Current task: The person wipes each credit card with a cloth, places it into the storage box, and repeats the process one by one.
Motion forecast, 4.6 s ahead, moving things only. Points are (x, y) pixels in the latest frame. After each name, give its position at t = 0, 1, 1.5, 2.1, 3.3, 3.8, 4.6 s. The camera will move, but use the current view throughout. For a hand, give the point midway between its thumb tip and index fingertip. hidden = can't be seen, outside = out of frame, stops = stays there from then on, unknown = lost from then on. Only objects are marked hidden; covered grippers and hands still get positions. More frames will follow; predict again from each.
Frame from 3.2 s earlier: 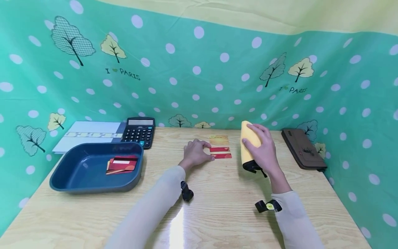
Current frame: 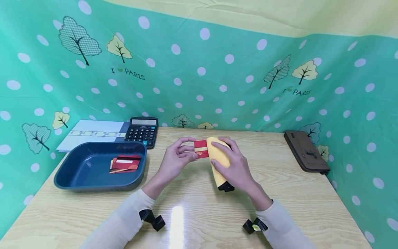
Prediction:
yellow cleaning cloth: (220, 163) (213, 168) (225, 160) (232, 155) (233, 155) (231, 156) (224, 160)
red credit card: (204, 149) (198, 149) (206, 150) (203, 144) (197, 143) (197, 143) (202, 146)
left hand: (194, 148) (197, 152) (193, 150) (190, 147) (181, 140) (182, 141) (189, 144)
right hand: (210, 153) (203, 158) (216, 148) (224, 143) (225, 143) (223, 145) (215, 149)

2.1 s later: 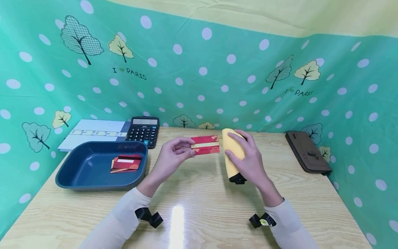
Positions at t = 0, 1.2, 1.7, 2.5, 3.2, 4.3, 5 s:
yellow cleaning cloth: (233, 155) (235, 155) (232, 156) (225, 160) (218, 165) (220, 163) (229, 157)
left hand: (192, 147) (183, 140) (183, 141) (190, 145) (195, 148) (195, 149) (185, 142)
right hand: (225, 144) (226, 144) (224, 145) (217, 149) (208, 155) (210, 152) (221, 146)

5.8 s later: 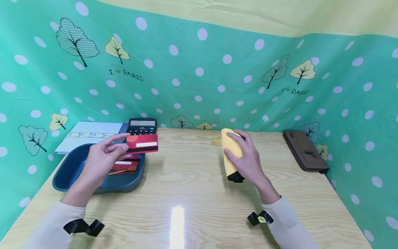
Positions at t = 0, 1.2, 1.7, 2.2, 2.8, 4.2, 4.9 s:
yellow cleaning cloth: (232, 154) (236, 153) (240, 152) (251, 148) stops
red credit card: (142, 144) (126, 160) (130, 165) stops
left hand: (123, 139) (110, 153) (116, 152) (152, 144) (189, 135) (213, 140) (211, 141)
right hand: (224, 143) (227, 141) (232, 139) (244, 135) stops

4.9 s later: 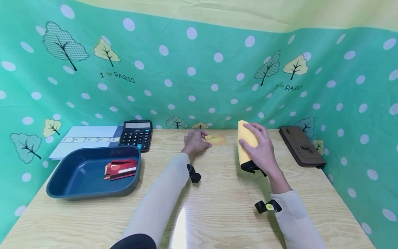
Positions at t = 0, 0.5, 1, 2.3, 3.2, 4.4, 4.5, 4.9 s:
yellow cleaning cloth: (248, 146) (247, 146) (245, 147) (219, 159) (211, 165) (221, 157) (222, 157) (225, 155)
gold credit card: (215, 140) (211, 140) (204, 140) (193, 146) (194, 150) (194, 148) (194, 148) (192, 145)
left hand: (207, 141) (203, 141) (192, 138) (182, 147) (189, 149) (184, 147) (182, 146) (180, 145)
right hand: (241, 133) (240, 133) (237, 134) (210, 149) (201, 155) (212, 146) (213, 145) (217, 143)

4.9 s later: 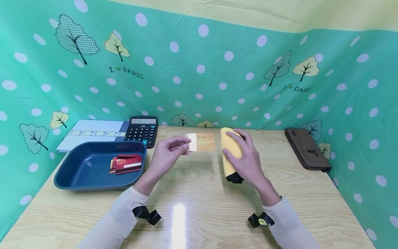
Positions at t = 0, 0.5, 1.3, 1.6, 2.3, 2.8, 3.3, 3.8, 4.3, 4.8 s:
yellow cleaning cloth: (231, 154) (232, 154) (232, 155) (231, 155) (226, 159) (222, 161) (214, 167) (214, 167) (227, 158) (232, 154)
gold credit card: (201, 142) (200, 142) (197, 145) (197, 145) (202, 147) (203, 148) (199, 152) (199, 152) (206, 150) (202, 145)
left hand: (186, 143) (185, 143) (183, 142) (183, 142) (189, 144) (193, 146) (196, 149) (196, 150) (193, 147) (185, 141)
right hand: (223, 142) (223, 143) (224, 143) (223, 143) (217, 147) (213, 150) (204, 158) (204, 157) (217, 147) (224, 143)

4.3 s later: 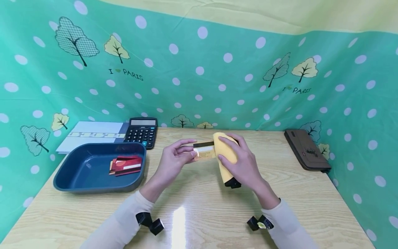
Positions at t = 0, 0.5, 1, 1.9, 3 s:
yellow cleaning cloth: (226, 159) (232, 155) (235, 154) (236, 154) (246, 152)
gold credit card: (205, 151) (201, 147) (163, 143) (122, 155) (130, 167)
left hand: (193, 148) (184, 142) (146, 138) (106, 151) (113, 152)
right hand: (217, 148) (223, 144) (226, 142) (228, 141) (238, 140)

